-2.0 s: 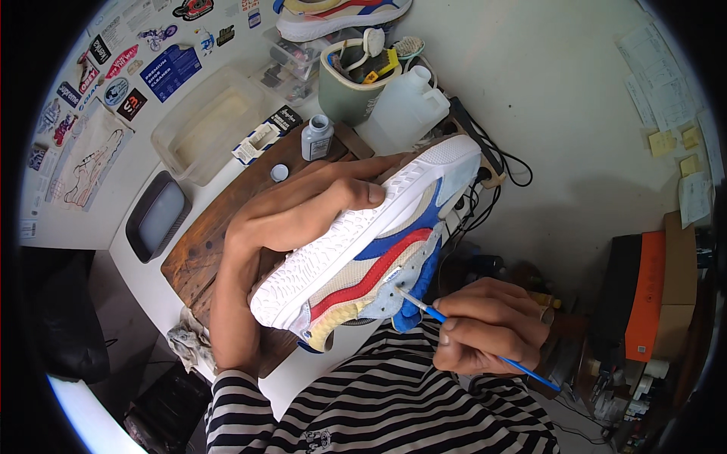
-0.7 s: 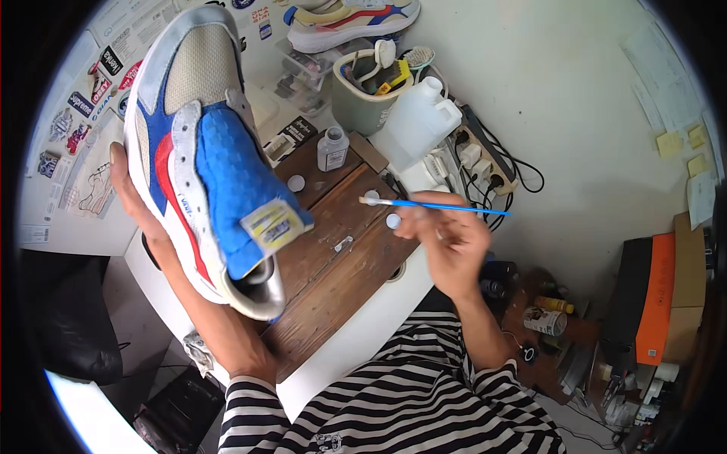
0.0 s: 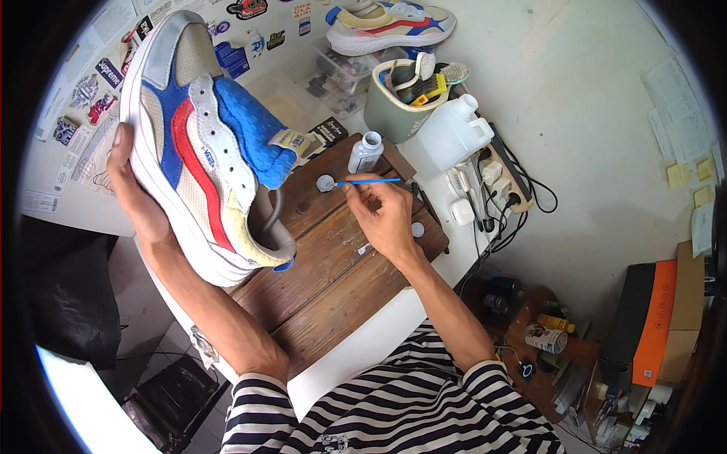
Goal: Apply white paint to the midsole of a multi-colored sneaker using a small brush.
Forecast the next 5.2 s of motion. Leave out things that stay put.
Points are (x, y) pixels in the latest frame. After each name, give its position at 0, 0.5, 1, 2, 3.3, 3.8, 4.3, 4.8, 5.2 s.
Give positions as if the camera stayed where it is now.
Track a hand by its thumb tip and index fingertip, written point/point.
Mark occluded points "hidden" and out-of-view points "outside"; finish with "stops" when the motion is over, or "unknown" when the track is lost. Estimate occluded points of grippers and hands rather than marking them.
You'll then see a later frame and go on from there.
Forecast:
unlaced multi-colored sneaker: (202, 153) (369, 215) (432, 299) (427, 296) stops
small blue paintbrush: (366, 182) (547, 224) (543, 338) (538, 341) (545, 328) (527, 346) (534, 341) (539, 338) (542, 338)
left hand: (117, 132)/(157, 102) (345, 149)/(356, 149) (475, 245)/(455, 261) (467, 249)/(454, 249) (470, 238)/(455, 249) stops
right hand: (349, 189)/(349, 179) (556, 232)/(548, 219) (516, 335)/(531, 323) (510, 339)/(519, 327) (514, 324)/(529, 313) (494, 344)/(508, 332) (503, 334)/(518, 322) (511, 333)/(524, 320) (514, 332)/(529, 320)

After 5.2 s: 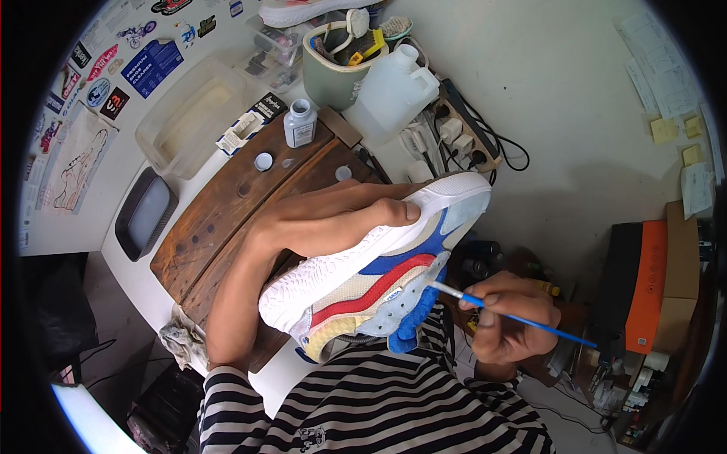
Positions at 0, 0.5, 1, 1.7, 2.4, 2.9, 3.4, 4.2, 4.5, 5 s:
small blue paintbrush: (511, 316) (496, 328) (491, 331) (502, 315) (508, 314) (504, 311) (487, 332) (500, 328) (499, 329) (502, 315)
left hand: (410, 201)/(401, 216) (410, 201)/(401, 218) (410, 201)/(403, 218) (407, 205)/(401, 213) (407, 201)/(404, 211) (405, 203)/(405, 206) (403, 210)/(406, 195) (407, 201)/(399, 216) stops
right hand: (478, 308)/(493, 295) (454, 318)/(467, 306) (459, 322)/(474, 306) (472, 310)/(485, 295) (466, 310)/(486, 295) (470, 307)/(482, 294) (463, 323)/(477, 309) (454, 318)/(472, 304) (456, 321)/(476, 307) (468, 312)/(480, 299)

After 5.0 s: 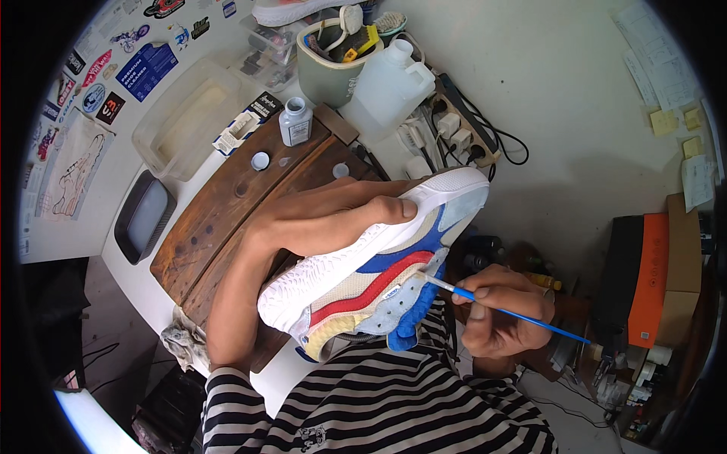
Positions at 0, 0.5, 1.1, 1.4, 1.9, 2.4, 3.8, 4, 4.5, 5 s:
unlaced multi-colored sneaker: (373, 264) (374, 264) (373, 260) (372, 259) (370, 259) (372, 259) (137, 177) (136, 180) (157, 169) (342, 244)
small blue paintbrush: (504, 311) (495, 315) (494, 336) (495, 339) (512, 309) (497, 319) (310, 155) (294, 155) (323, 141) (543, 241)
left hand: (407, 198)/(399, 214) (405, 206)/(404, 202) (405, 193)/(406, 203) (403, 191)/(405, 200) (400, 194)/(398, 197) (403, 190)/(404, 200) (57, 179)/(92, 135) (56, 181)/(88, 139) (88, 155)/(146, 119) (343, 180)/(369, 161)
right hand: (469, 309)/(482, 296) (471, 307)/(483, 293) (453, 318)/(469, 308) (452, 317)/(464, 307) (469, 308)/(485, 294) (459, 318)/(473, 300) (295, 166)/(291, 153) (282, 166)/(278, 154) (311, 149)/(308, 138) (555, 240)/(554, 227)

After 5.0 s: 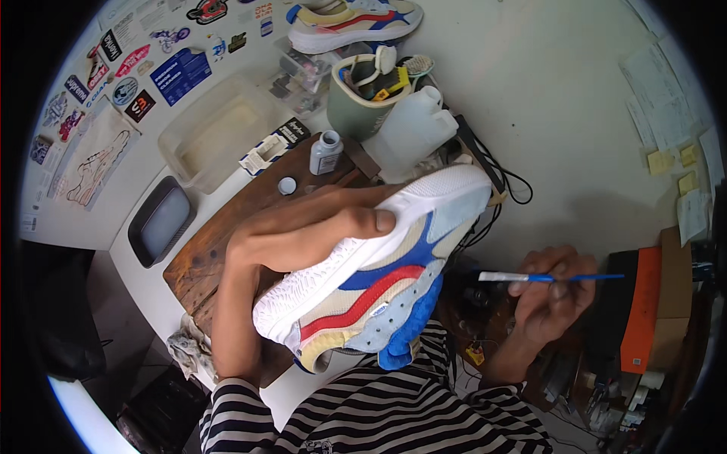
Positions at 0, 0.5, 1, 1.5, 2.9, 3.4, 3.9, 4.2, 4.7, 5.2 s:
unlaced multi-colored sneaker: (373, 272) (395, 293) (393, 292) (394, 290) hidden (392, 286) stops
small blue paintbrush: (545, 277) (520, 322) (522, 314) (516, 335) (521, 329) (523, 328) (513, 332) (507, 342) (517, 337) (518, 325)
left hand: (384, 218)/(398, 199) (421, 250)/(416, 222) (417, 249)/(411, 219) (419, 242)/(416, 218) unknown
right hand: (555, 277)/(555, 265) (497, 323)/(508, 313) (506, 315)/(511, 306) (493, 326)/(506, 316) (495, 325)/(508, 314) (496, 328)/(510, 318) (484, 328)/(500, 317) (475, 342)/(493, 327) (489, 333)/(502, 318) (487, 324)/(503, 312)

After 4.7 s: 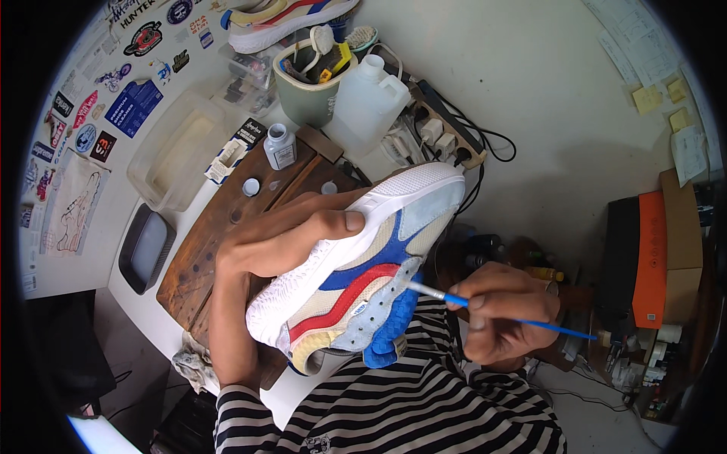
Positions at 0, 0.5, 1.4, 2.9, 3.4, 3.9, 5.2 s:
small blue paintbrush: (499, 314) (498, 300) (485, 325) (482, 331) (491, 319) (492, 310) (497, 319)
left hand: (361, 217)/(374, 200) (356, 217)/(373, 203) (358, 210)/(371, 201) (364, 217)/(366, 209) (361, 215)/(366, 212) (359, 216)/(370, 210) (354, 210)/(363, 212)
right hand: (466, 312)/(477, 295) (463, 302)/(477, 287) (445, 325)/(458, 311) (442, 322)/(454, 311) (450, 319)/(463, 310) (458, 310)/(469, 297) (465, 307)/(476, 295)

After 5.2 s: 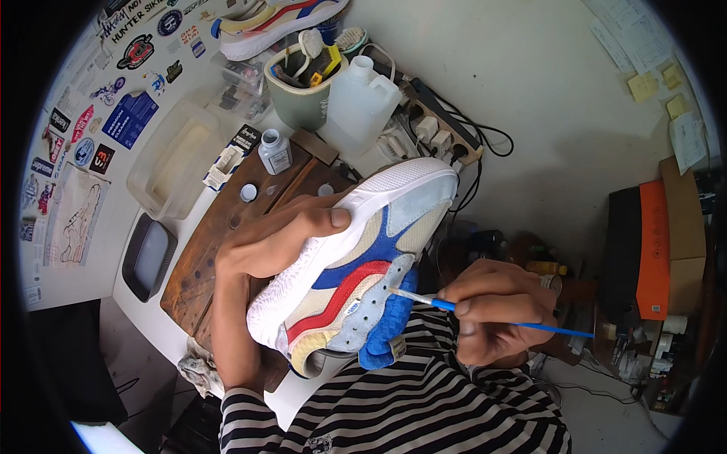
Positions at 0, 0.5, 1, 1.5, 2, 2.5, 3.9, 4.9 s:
unlaced multi-colored sneaker: (354, 269) (363, 265) (354, 314) (356, 304) (357, 306) (358, 307) (359, 312) (361, 313)
small blue paintbrush: (491, 317) (552, 275) (492, 261) (462, 269) (453, 272) (442, 298) (265, 166) (245, 165)
left hand: (345, 213)/(358, 214) (341, 213)/(349, 222) (342, 253)/(365, 266) (339, 247)/(361, 259) (346, 249)/(368, 265) (346, 251)/(370, 267) (355, 248)/(379, 261) (359, 244)/(383, 266)
right hand: (459, 305)/(469, 293) (545, 280)/(549, 266) (495, 268)/(492, 253) (441, 271)/(443, 264) (420, 282)/(427, 277) (410, 305)/(416, 296) (261, 184)/(256, 177) (249, 181)/(253, 175)

